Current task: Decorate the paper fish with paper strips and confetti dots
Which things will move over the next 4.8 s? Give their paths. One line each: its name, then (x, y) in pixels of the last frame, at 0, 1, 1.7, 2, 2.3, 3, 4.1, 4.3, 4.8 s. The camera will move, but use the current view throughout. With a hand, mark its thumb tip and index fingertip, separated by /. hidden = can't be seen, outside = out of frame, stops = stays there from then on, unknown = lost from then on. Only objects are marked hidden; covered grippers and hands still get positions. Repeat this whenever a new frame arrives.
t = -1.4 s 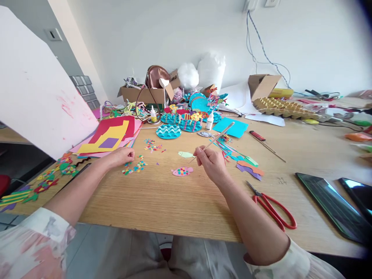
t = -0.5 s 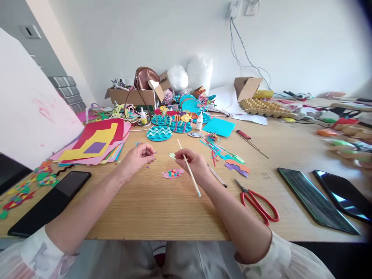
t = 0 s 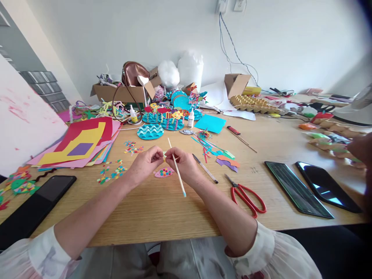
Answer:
thin wooden stick with blue tip: (177, 167) (179, 165) (176, 172) (175, 172) (174, 172) (180, 164) (176, 147) (177, 147) (180, 146)
left hand: (166, 160)/(164, 159) (152, 170)/(157, 171) (147, 178)/(158, 179) stops
right hand: (168, 160)/(165, 158) (174, 161)/(170, 158) (171, 167)/(167, 168) (171, 168)/(166, 168) (171, 168)/(166, 167) (172, 158)/(167, 159) (166, 157)/(168, 165) (167, 157)/(169, 164) (170, 153)/(171, 162)

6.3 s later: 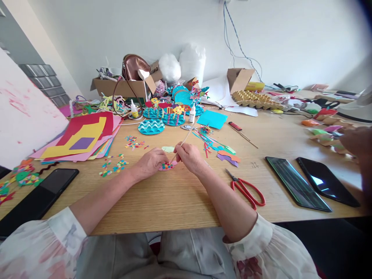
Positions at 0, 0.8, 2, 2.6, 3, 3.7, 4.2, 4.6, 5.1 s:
thin wooden stick with blue tip: (184, 141) (185, 141) (186, 140) (198, 133) (195, 146) (190, 147) (196, 149) (187, 157) (182, 162)
left hand: (164, 160)/(170, 165) (165, 162)/(172, 165) (165, 164)/(171, 165) (149, 153)/(158, 155) (116, 158)/(120, 158) (117, 164)/(119, 165) (119, 154)/(120, 158) (118, 140)/(124, 140) (117, 150)/(120, 152)
right hand: (179, 147)/(176, 156) (180, 147)/(176, 156) (181, 147)/(177, 156) (187, 139)/(182, 144) (178, 142)/(174, 144) (175, 144)/(172, 149) (179, 141)/(175, 143) (175, 144)/(172, 144) (170, 148)/(166, 149)

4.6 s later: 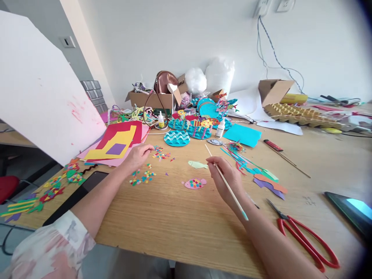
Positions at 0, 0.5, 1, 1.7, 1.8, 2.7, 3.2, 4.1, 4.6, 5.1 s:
thin wooden stick with blue tip: (226, 181) (220, 187) (221, 188) (230, 185) (228, 184) (226, 184) (227, 184) (225, 184) (222, 185) (212, 184)
left hand: (149, 151)/(154, 151) (147, 160)/(149, 163) (149, 151)/(147, 158) (155, 155)/(149, 160) (155, 156)/(149, 159) (147, 157)/(148, 157) (146, 161)/(148, 156) (145, 164)/(148, 158) (175, 164)/(174, 159) (204, 168)/(196, 153)
right hand: (211, 164)/(206, 162) (205, 167)/(200, 168) (205, 169)/(199, 170) (211, 164)/(206, 165) (212, 164)/(206, 165) (210, 166)/(204, 167) (210, 167)/(204, 167) (209, 167)/(203, 168) (204, 169)/(199, 167) (203, 172)/(198, 169)

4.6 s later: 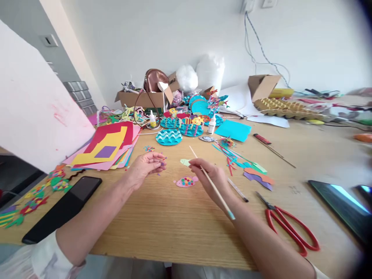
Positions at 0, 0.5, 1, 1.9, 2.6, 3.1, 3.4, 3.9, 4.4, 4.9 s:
thin wooden stick with blue tip: (211, 181) (201, 181) (199, 182) (207, 177) (208, 177) (200, 181) (197, 182) (195, 181) (194, 181) (194, 185)
left hand: (165, 164)/(164, 158) (193, 166)/(186, 152) (196, 168)/(189, 154) (191, 169)/(191, 170) (186, 175)/(188, 175) (178, 183)/(182, 186) stops
right hand: (193, 167)/(188, 165) (193, 170)/(188, 167) (192, 169)/(188, 168) (198, 167)/(193, 164) (199, 170)/(194, 165) (195, 176)/(190, 173) (195, 175)/(189, 172) (194, 175)/(188, 172) (194, 174)/(188, 172) (195, 175)/(189, 175)

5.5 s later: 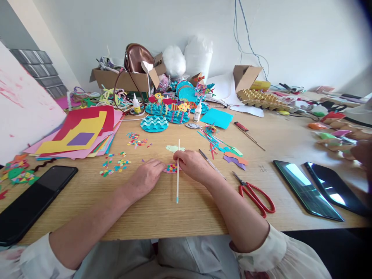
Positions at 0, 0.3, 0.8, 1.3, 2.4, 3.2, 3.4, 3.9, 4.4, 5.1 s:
thin wooden stick with blue tip: (178, 170) (181, 166) (194, 137) (189, 139) (191, 140) (188, 140) (189, 140) (188, 140) (191, 140) (195, 138)
left hand: (162, 169)/(167, 171) (162, 169)/(167, 171) (161, 169)/(167, 170) (163, 170)/(168, 171) (163, 167)/(171, 168) (171, 166)/(176, 168) stops
right hand: (181, 159)/(174, 162) (181, 157)/(175, 158) (183, 145)/(181, 157) (178, 150)/(178, 161) (180, 149)/(179, 159) (178, 149)/(178, 159) (178, 149)/(178, 159) (179, 149)/(178, 159) (181, 147)/(179, 157) (183, 144)/(181, 155)

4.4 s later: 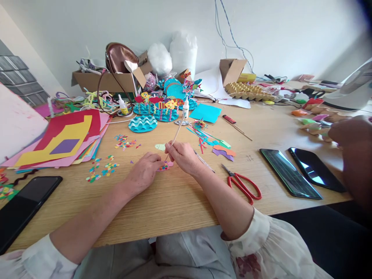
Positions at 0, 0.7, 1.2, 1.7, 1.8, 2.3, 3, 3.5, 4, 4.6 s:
thin wooden stick with blue tip: (176, 136) (179, 134) (183, 150) (178, 154) (179, 155) (174, 157) (171, 157) (170, 158) (169, 158) (175, 168)
pink paper fish with confetti dots: (164, 166) (164, 166) (164, 166) (164, 166) (164, 166) (158, 167) (158, 168) (159, 167) (157, 165) (150, 169)
left hand: (159, 164)/(167, 165) (157, 164)/(166, 166) (153, 163)/(164, 163) (159, 163)/(160, 166) (159, 163)/(161, 165) (150, 167)/(149, 164) (149, 169)/(151, 167) (148, 169)/(152, 167) (149, 165)/(151, 169) (144, 167)/(145, 171)
right hand: (166, 144)/(166, 155) (168, 142)/(167, 153) (171, 144)/(165, 143) (171, 147)/(164, 141) (172, 150)/(167, 138) (168, 167)/(170, 165) (168, 167)/(168, 167) (168, 168)/(168, 169) (166, 167)/(167, 167) (158, 169)/(162, 169)

